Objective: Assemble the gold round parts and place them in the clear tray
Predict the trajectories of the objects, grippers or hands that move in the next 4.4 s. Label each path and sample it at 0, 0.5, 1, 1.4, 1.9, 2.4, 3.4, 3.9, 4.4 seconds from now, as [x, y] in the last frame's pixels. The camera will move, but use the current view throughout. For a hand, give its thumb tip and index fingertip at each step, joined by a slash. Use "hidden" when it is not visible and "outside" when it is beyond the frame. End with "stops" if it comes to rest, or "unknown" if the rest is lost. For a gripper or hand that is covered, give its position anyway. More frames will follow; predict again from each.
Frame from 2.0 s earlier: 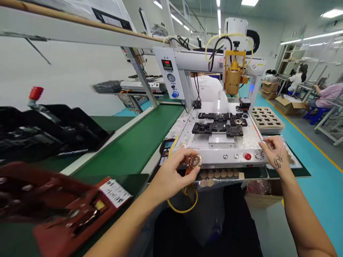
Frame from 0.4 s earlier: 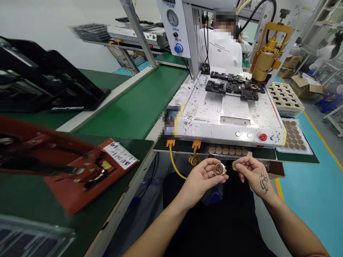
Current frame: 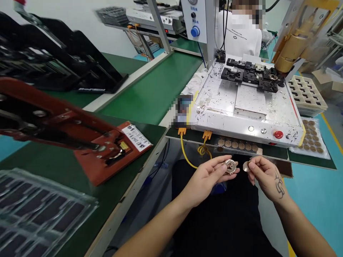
gold round case: [230, 166] [230, 171] [231, 172] [231, 171] [228, 165] [222, 170] [166, 180] [161, 186] [152, 182]
thin gold disc: [247, 166] [236, 171] [232, 172] [231, 171] [229, 164] [223, 168] [181, 168] [178, 173] [171, 171]
red toggle press with lever: [64, 130] [64, 130] [64, 130] [64, 130] [64, 130] [64, 130] outside [11, 120] [22, 129]
left hand: [228, 166]/[232, 157] [229, 170]/[234, 159] [230, 173]/[235, 160] [232, 176]/[235, 162] [227, 170]/[225, 157] [224, 173]/[225, 169] [1, 123]/outside unknown
right hand: [249, 164]/[249, 168] [240, 168]/[243, 174] [237, 169]/[239, 176] [236, 171]/[240, 175] [230, 165]/[233, 167] [225, 169]/[229, 170] [189, 174]/[173, 166] [185, 181]/[168, 171] [180, 177]/[162, 168]

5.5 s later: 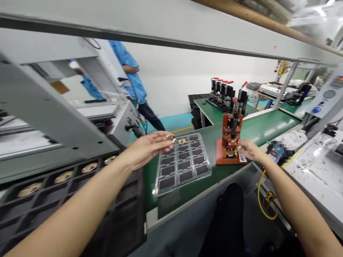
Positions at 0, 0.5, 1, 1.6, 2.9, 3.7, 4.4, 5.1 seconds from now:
gold round case: [171, 139] [72, 167] [84, 182] [83, 184] hidden hidden hidden hidden
gold round case: hidden hidden hidden hidden hidden outside outside [321, 201]
gold round case: [182, 141] [182, 141] [182, 141] [184, 136] outside outside outside outside
left hand: [175, 140]/[171, 135] [75, 168]/[72, 167] [115, 169]/[112, 171] [189, 137]/[186, 138] outside outside outside [311, 208]/[313, 198]
right hand: [238, 146]/[239, 147] [253, 109]/[239, 107] [253, 164]/[248, 153] [280, 195]/[275, 186] outside outside outside outside

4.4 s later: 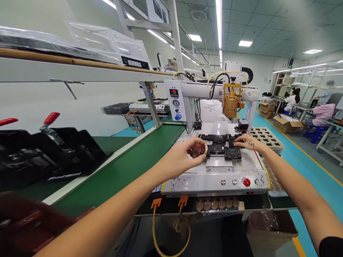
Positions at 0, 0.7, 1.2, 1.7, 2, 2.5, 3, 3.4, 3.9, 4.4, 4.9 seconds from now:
gold round case: [199, 150] [186, 209] [196, 226] [196, 226] [205, 230] [199, 237] [198, 240] [198, 243] stops
gold round case: [236, 141] [229, 139] stops
thin gold disc: hidden hidden hidden hidden [231, 223] [220, 230] [218, 234] [219, 240] stops
left hand: [206, 156]/[206, 148] [188, 220]/[191, 204] [195, 236]/[198, 224] [197, 236]/[198, 225] [207, 241]/[207, 225] [205, 248]/[202, 227] [193, 238]/[203, 225] [190, 243]/[201, 228] stops
right hand: [235, 144]/[235, 144] [260, 182]/[270, 180] [202, 218]/[201, 212] [205, 244]/[200, 245] [230, 221]/[229, 220] [219, 227]/[223, 228] [219, 227]/[224, 235] [220, 234]/[225, 240] [220, 234]/[226, 245] [220, 235]/[224, 245] [220, 235]/[223, 246]

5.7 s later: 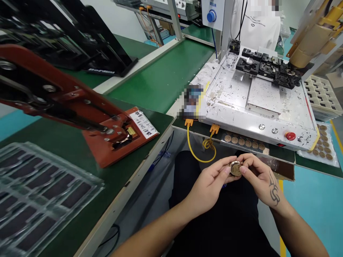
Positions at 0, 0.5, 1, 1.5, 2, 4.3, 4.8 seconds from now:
gold round case: [236, 168] [236, 169] [233, 165] [228, 161] [214, 166] [115, 142] [115, 142]
thin gold disc: [236, 169] [236, 169] [233, 165] [228, 161] [214, 165] hidden hidden
red toggle press with lever: [69, 109] [69, 109] [69, 109] [69, 109] [69, 109] [69, 109] outside
left hand: [232, 167]/[238, 157] [233, 168]/[240, 158] [232, 170]/[233, 155] [229, 166]/[228, 163] [217, 165]/[216, 165] unknown
right hand: [241, 168]/[242, 173] [240, 168]/[242, 173] [235, 168]/[234, 163] [230, 163]/[228, 159] [218, 176]/[211, 159] [85, 98]/[121, 107] unknown

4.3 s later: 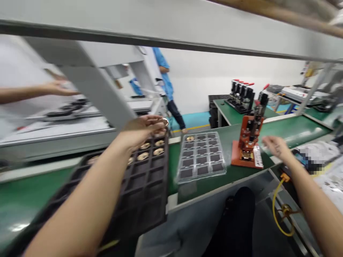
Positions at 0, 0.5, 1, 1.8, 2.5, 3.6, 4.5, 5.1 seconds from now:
gold round case: [163, 123] [99, 153] hidden hidden hidden hidden hidden hidden
gold round case: [190, 138] [190, 138] [190, 138] [275, 169] outside outside outside outside
left hand: [168, 124]/[165, 120] [109, 152]/[102, 152] [152, 144]/[147, 147] [268, 164]/[272, 168] outside outside outside outside
right hand: [260, 136]/[262, 144] [272, 127]/[260, 120] unknown

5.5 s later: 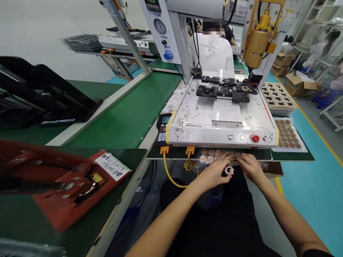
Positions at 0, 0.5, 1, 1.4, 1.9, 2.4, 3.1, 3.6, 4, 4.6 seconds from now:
gold round case: [229, 171] [229, 168] [227, 163] [230, 165] [216, 173] [217, 177] [220, 179] [218, 177] [209, 180] [203, 180]
thin gold disc: hidden hidden hidden [245, 160] [232, 169] [224, 177] [221, 178] [219, 177] [210, 179] [205, 178]
plastic sheet of gold discs: [220, 156] [220, 156] [229, 154] [220, 152] stops
left hand: [229, 177]/[232, 169] [229, 173]/[232, 165] [227, 167]/[229, 161] [233, 172]/[231, 162] [215, 171]/[219, 163] [213, 177]/[220, 166] [217, 180]/[223, 168] [217, 183]/[219, 169] [209, 183]/[208, 164] [204, 184]/[207, 180]
right hand: [240, 164]/[234, 159] [245, 177]/[241, 175] [246, 160]/[243, 159] [248, 160]/[244, 156] [234, 165]/[235, 168] [228, 173]/[231, 178] [225, 175]/[228, 181] [222, 179]/[219, 171] [212, 180]/[212, 180] [207, 180]/[209, 176]

